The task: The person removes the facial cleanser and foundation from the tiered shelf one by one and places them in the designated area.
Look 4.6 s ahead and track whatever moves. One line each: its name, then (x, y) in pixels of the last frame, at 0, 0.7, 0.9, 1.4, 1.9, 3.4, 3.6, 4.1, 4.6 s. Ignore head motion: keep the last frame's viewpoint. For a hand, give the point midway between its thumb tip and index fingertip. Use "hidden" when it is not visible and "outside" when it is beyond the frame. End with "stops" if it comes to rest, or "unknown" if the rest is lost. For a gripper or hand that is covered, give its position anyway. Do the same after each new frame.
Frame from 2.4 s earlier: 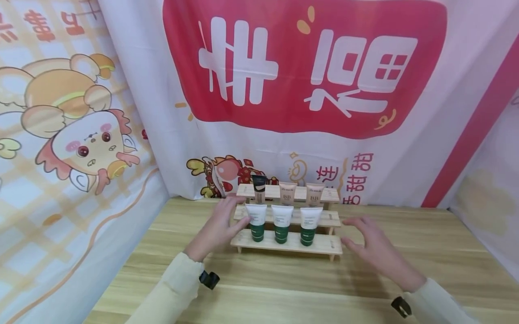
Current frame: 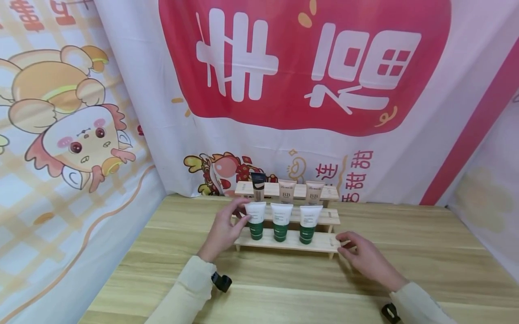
white and green cleanser tube: (256, 221) (219, 208) (212, 210) (218, 216) (216, 221) stops
left hand: (247, 209) (210, 195) (205, 194) (212, 197) (210, 205) (267, 206) (271, 207) (275, 208) (276, 209)

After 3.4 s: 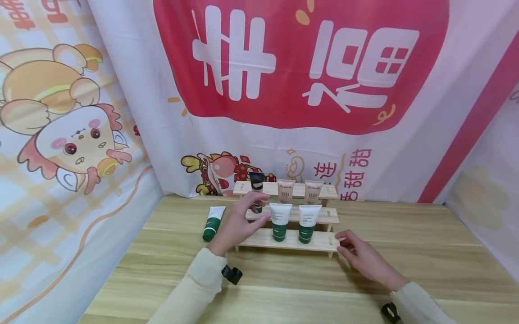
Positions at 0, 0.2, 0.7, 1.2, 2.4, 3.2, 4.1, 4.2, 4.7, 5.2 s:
white and green cleanser tube: (280, 221) (280, 221) (280, 222) (280, 222) (239, 219) (189, 218) (193, 223) stops
left hand: (265, 206) (270, 207) (274, 207) (275, 209) (232, 204) (185, 200) (190, 205) (189, 206) (192, 211) (193, 209)

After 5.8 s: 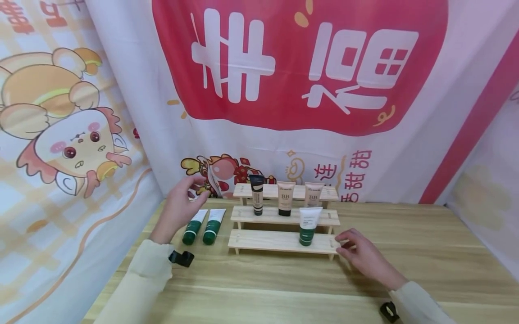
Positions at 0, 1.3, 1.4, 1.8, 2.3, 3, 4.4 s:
white and green cleanser tube: (308, 226) (308, 226) (308, 226) (306, 226) (274, 221) (197, 200) (174, 226)
left hand: (205, 186) (304, 215) (305, 214) (301, 214) (268, 207) (188, 186) (172, 208)

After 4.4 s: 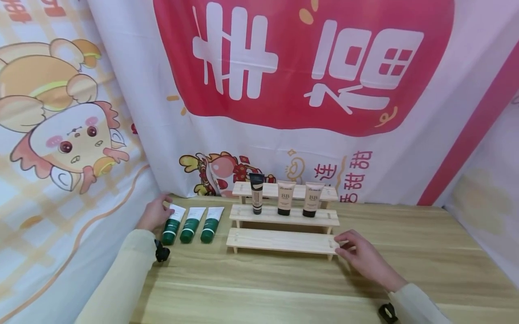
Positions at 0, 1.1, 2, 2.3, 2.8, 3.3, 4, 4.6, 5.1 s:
slim black and beige foundation tube: (257, 193) (257, 193) (259, 194) (260, 194) (249, 200) (211, 251) (196, 276) stops
left hand: (170, 206) (194, 180) (254, 184) (254, 183) (243, 186) (210, 226) (196, 247) (199, 252) (199, 247)

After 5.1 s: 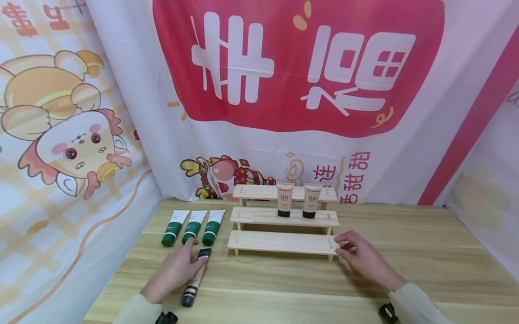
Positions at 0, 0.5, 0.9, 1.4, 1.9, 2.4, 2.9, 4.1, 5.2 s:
slim black and beige foundation tube: (195, 277) (189, 286) stops
beige BB cream tube with black cap: (285, 200) (285, 200) (285, 200) (284, 200) (284, 200) (257, 203) (207, 226) (176, 271) (177, 272)
left hand: (200, 249) (235, 206) (273, 192) (283, 189) (282, 189) (255, 188) (207, 208) (176, 249) (202, 218)

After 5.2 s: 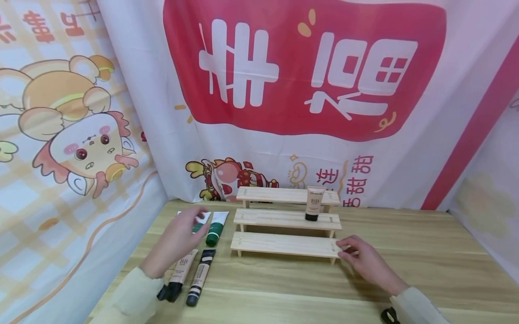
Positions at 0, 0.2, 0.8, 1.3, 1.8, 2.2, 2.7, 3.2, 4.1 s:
beige BB cream tube with black cap: (314, 204) (314, 204) (314, 204) (314, 203) (313, 202) (290, 198) (248, 204) (210, 222) (160, 270)
left hand: (207, 218) (237, 209) (298, 201) (312, 193) (310, 192) (289, 186) (245, 192) (205, 209) (160, 249)

